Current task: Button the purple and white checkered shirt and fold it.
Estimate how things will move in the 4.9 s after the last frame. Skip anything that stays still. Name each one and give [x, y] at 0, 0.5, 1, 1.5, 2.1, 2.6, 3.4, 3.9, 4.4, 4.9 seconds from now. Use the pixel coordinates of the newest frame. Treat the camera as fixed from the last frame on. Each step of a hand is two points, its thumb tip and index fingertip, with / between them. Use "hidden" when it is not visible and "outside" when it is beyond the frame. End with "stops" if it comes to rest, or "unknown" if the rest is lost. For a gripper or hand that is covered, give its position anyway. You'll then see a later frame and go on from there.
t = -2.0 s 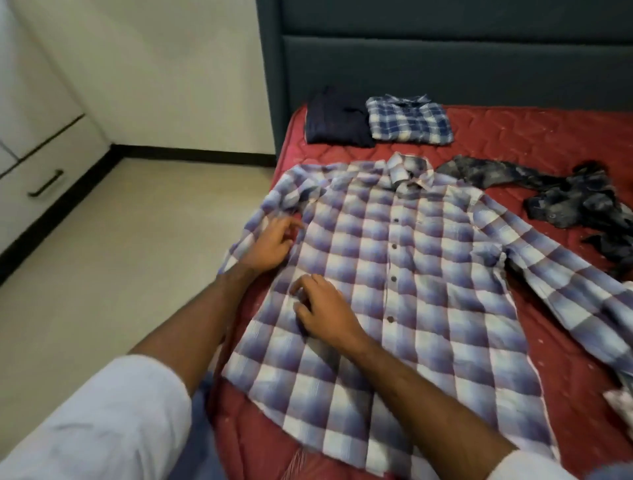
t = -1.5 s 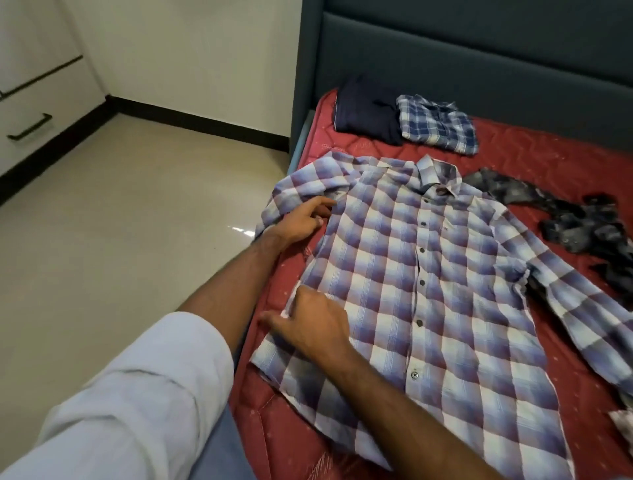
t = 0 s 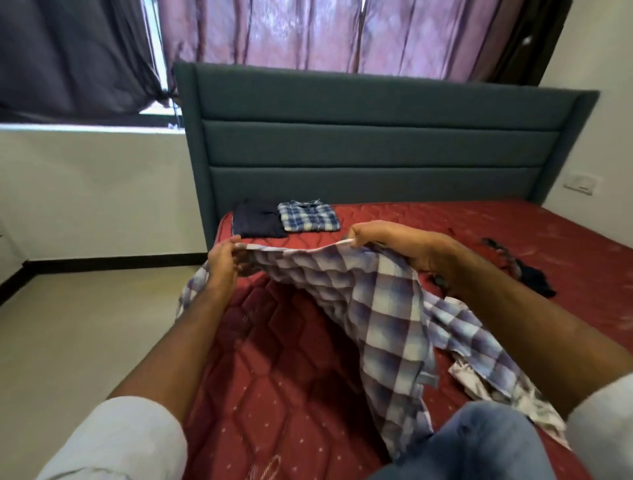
purple and white checkered shirt: [371, 302] [323, 199] [344, 80] [320, 245] [318, 331] [316, 339] [307, 314] [314, 312] [328, 306] [329, 312]
left hand: [239, 253]/[246, 247] outside unknown
right hand: [350, 253]/[357, 256] [523, 33]/[524, 36] outside [496, 74]/[489, 85] [374, 226]/[372, 229] [393, 266]/[411, 262] [420, 280]/[430, 293] [459, 348]/[472, 351] [393, 379]/[392, 369] [319, 420]/[313, 417]

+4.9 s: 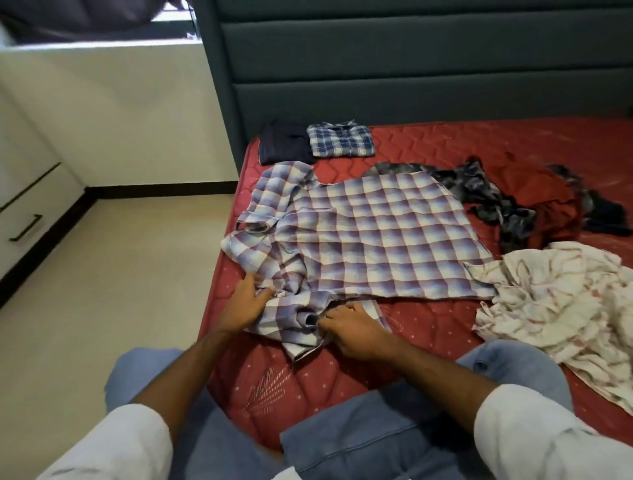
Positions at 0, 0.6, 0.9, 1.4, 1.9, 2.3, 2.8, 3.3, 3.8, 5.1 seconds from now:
purple and white checkered shirt: [351, 242] [342, 245] [341, 245] [339, 247] [340, 243] [348, 242] [356, 244] [365, 259] [358, 263] [318, 262]
left hand: [272, 287]/[261, 286] [240, 279]/[242, 267] [258, 286]/[242, 258] [248, 301]/[251, 290] [333, 313]/[321, 292] [336, 319]/[340, 289] [330, 313]/[332, 298] [336, 346]/[335, 348] [251, 273]/[226, 262] [235, 249]/[232, 253]
right hand: [331, 340]/[325, 337] [349, 322]/[343, 305] [333, 319]/[329, 305] [317, 387]/[320, 398] [441, 304]/[442, 281] [518, 296]/[518, 283] [466, 301]/[453, 285] [484, 320]/[468, 312] [348, 284]/[343, 279] [302, 161]/[301, 153]

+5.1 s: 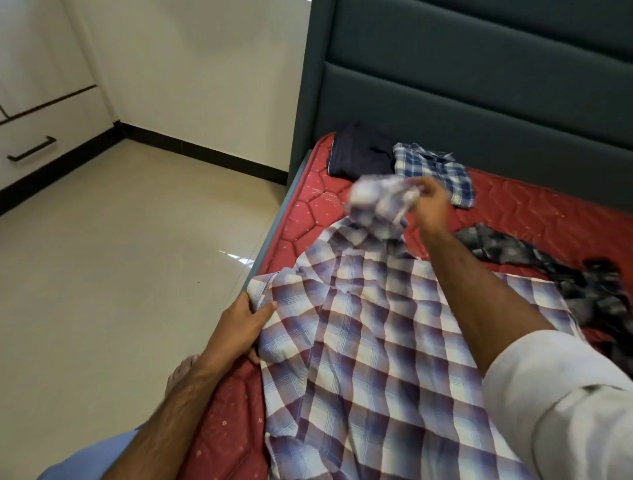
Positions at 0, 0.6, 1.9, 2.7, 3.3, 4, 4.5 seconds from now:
purple and white checkered shirt: [386, 361] [383, 362] [391, 347] [408, 353] [445, 395] [457, 393] [456, 340]
left hand: [276, 301]/[268, 299] [290, 321]/[268, 290] [304, 318]/[300, 281] [320, 346]/[309, 307] outside outside [400, 336]/[397, 325]
right hand: [402, 202]/[402, 189] [319, 252]/[308, 243] [317, 292]/[321, 260] [373, 339]/[380, 305] outside outside [624, 419]/[594, 408]

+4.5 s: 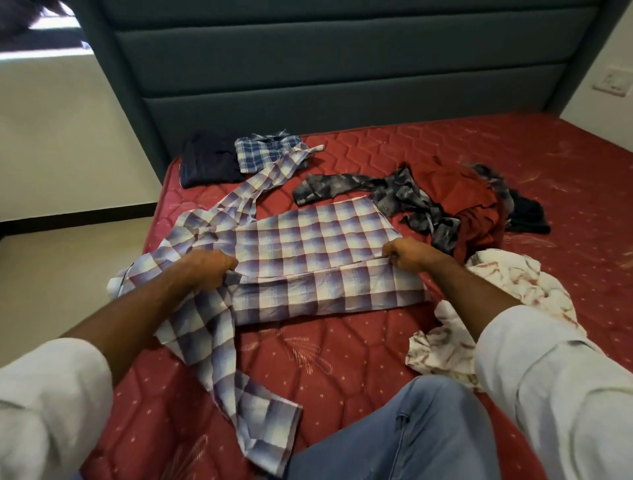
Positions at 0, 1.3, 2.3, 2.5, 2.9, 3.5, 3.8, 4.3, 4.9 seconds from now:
purple and white checkered shirt: [277, 262] [265, 265] [255, 266] [261, 263] [259, 265] [260, 259] [254, 260] [255, 264] [258, 266]
left hand: [232, 277]/[232, 272] [167, 309]/[159, 301] [165, 282]/[167, 282] [168, 280]/[168, 276] [178, 279]/[182, 274] [164, 310]/[163, 290] [157, 294]/[151, 281] [159, 299]/[150, 288] [219, 266]/[211, 254]
right hand: [399, 260]/[386, 263] [225, 371]/[228, 351] [301, 215]/[301, 225] [337, 225]/[337, 229] [339, 223]/[343, 218] [266, 280]/[271, 279] [248, 305]/[249, 294] [277, 320]/[252, 306] [346, 266]/[337, 248]

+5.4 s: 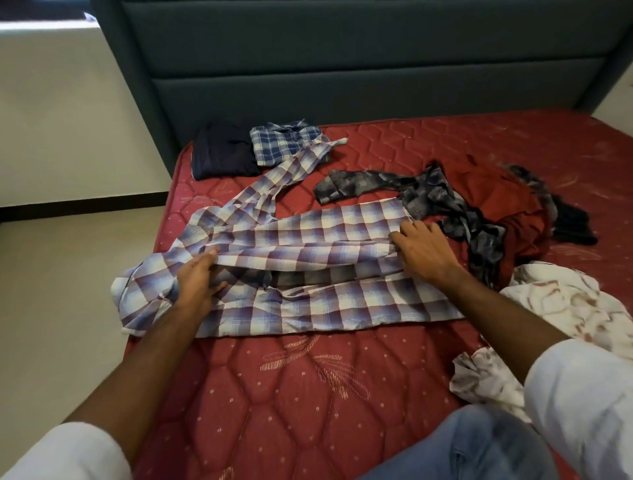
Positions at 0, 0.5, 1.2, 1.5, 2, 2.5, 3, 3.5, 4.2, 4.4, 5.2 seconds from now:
left hand: [216, 253]/[221, 251] [200, 278]/[212, 271] [203, 279]/[195, 277] [197, 287]/[188, 282] [192, 295]/[192, 280] [185, 278]/[186, 272] [200, 286]/[202, 276] [201, 291]/[200, 288] [203, 306]/[195, 309] [212, 325]/[206, 319] [233, 333]/[268, 295]
right hand: [402, 253]/[399, 240] [401, 307]/[391, 300] [415, 272]/[423, 270] [416, 268]/[422, 266] [390, 269]/[402, 263] [407, 283]/[414, 281] [414, 290]/[412, 289] [439, 281]/[429, 273] [435, 263]/[436, 266] [441, 256]/[448, 268] [418, 304]/[374, 284]

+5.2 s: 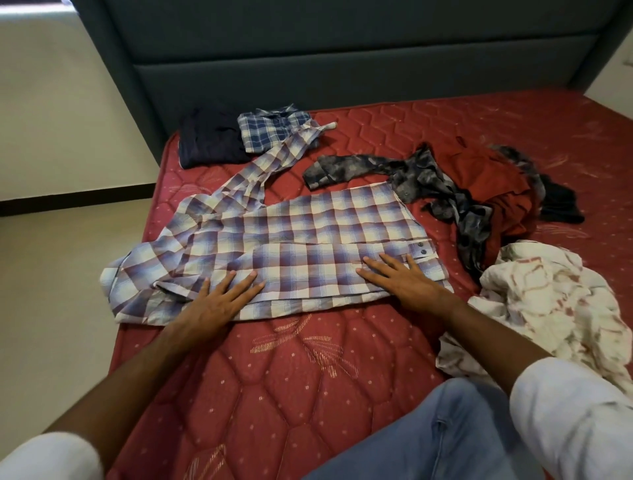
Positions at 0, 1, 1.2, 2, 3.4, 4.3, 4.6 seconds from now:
purple and white checkered shirt: [279, 257] [284, 317] [283, 313] [296, 312] [295, 307] [298, 299] [289, 308]
left hand: [223, 319]/[257, 280] [242, 309]/[253, 295] [243, 266]/[261, 245] [251, 231]/[253, 211] [246, 240]/[272, 226] [229, 206]/[228, 202] [229, 240]/[223, 236]
right hand: [405, 286]/[361, 266] [395, 308]/[382, 315] [365, 268]/[365, 277] [378, 229]/[377, 225] [359, 235]/[367, 229] [402, 220]/[399, 217] [422, 254]/[410, 247]

